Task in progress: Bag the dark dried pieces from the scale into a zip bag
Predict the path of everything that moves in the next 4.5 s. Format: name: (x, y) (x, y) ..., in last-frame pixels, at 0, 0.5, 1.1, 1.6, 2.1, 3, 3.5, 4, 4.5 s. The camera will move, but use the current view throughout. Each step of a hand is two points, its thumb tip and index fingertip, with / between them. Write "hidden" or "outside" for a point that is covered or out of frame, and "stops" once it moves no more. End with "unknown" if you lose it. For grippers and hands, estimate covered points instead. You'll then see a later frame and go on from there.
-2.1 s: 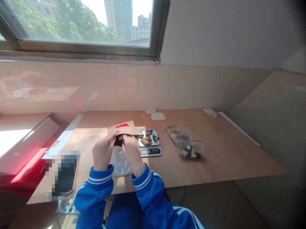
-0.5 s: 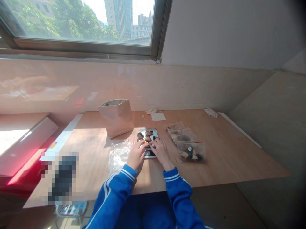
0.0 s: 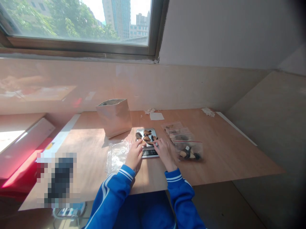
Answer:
clear zip bag: (119, 157) (119, 157) (120, 159) (120, 159) (118, 154) (129, 153) (134, 158) (131, 155) (132, 153)
left hand: (142, 149)/(146, 143) (128, 151)/(129, 147) (132, 158)/(128, 159) (128, 155)/(128, 162) (114, 147)/(115, 156) (127, 142)/(128, 151) (132, 146)/(133, 153) (127, 145)/(130, 151) (127, 145)/(132, 150)
right hand: (155, 143)/(154, 143) (163, 152)/(158, 150) (142, 164)/(136, 164) (130, 159)/(130, 163) (151, 147)/(150, 141) (154, 140)/(154, 135) (137, 146)/(138, 137) (142, 142)/(143, 136) (146, 142)/(146, 139)

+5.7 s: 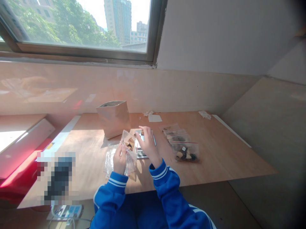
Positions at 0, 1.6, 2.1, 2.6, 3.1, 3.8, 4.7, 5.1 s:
clear zip bag: (130, 146) (135, 152) (136, 153) (135, 152) (136, 152) (136, 155) (141, 157) (140, 160)
dark dried pieces: (131, 144) (134, 145) (136, 147) (135, 147) (136, 149) (136, 154) (140, 158) (140, 162)
left hand: (124, 146)/(126, 142) (132, 148)/(133, 146) (130, 149)/(133, 149) (127, 148)/(133, 151) (128, 149)/(133, 151) (127, 148)/(127, 144) (127, 149)/(129, 149) (128, 149)/(128, 150)
right hand: (138, 133)/(138, 127) (137, 146)/(134, 142) (140, 137)/(136, 138) unknown

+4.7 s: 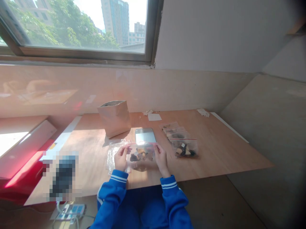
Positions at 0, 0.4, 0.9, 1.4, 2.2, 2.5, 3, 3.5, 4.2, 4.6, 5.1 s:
dark dried pieces: (141, 155) (141, 160) (141, 161) (142, 159) (142, 160) stops
left hand: (128, 147)/(130, 147) (129, 147)/(129, 148) (130, 148)/(129, 148) (130, 149)/(130, 150) (133, 150)/(131, 151) (134, 150)/(132, 151) (135, 151)/(134, 150) (135, 151)/(134, 151) (135, 152)/(134, 152) (138, 154)/(137, 153) (137, 154)/(137, 154)
right hand: (155, 145)/(150, 144) (154, 149)/(152, 147) (156, 149)/(154, 149) (157, 149)/(155, 149) (155, 148)/(154, 149) (155, 148)/(154, 149) (152, 149)/(150, 149) (151, 149)/(150, 149) (150, 151)/(150, 152) stops

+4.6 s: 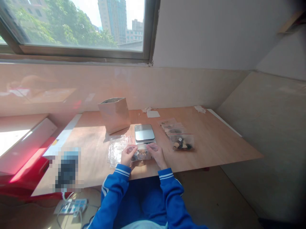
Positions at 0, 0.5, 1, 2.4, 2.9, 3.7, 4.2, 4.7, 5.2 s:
clear zip bag: (142, 153) (143, 153) (142, 154) (141, 153) (141, 155) (142, 153) (143, 153) (164, 124) (163, 125)
dark dried pieces: (142, 155) (143, 155) (141, 156) (141, 155) (140, 156) (140, 156) (142, 155) (164, 127) (160, 128)
left hand: (137, 148)/(136, 147) (137, 148)/(137, 148) (139, 150)/(141, 152) (136, 148)/(137, 150) (133, 149)/(133, 150) (127, 144)/(132, 150) (128, 143)/(133, 149) (113, 143)/(118, 148) (107, 131)/(110, 129)
right hand: (147, 146)/(147, 147) (149, 146)/(148, 147) (144, 147)/(142, 150) (145, 146)/(143, 150) (148, 147)/(147, 151) (156, 143)/(153, 144) (153, 144)/(151, 147) (171, 117)/(170, 121) (159, 124)/(159, 121)

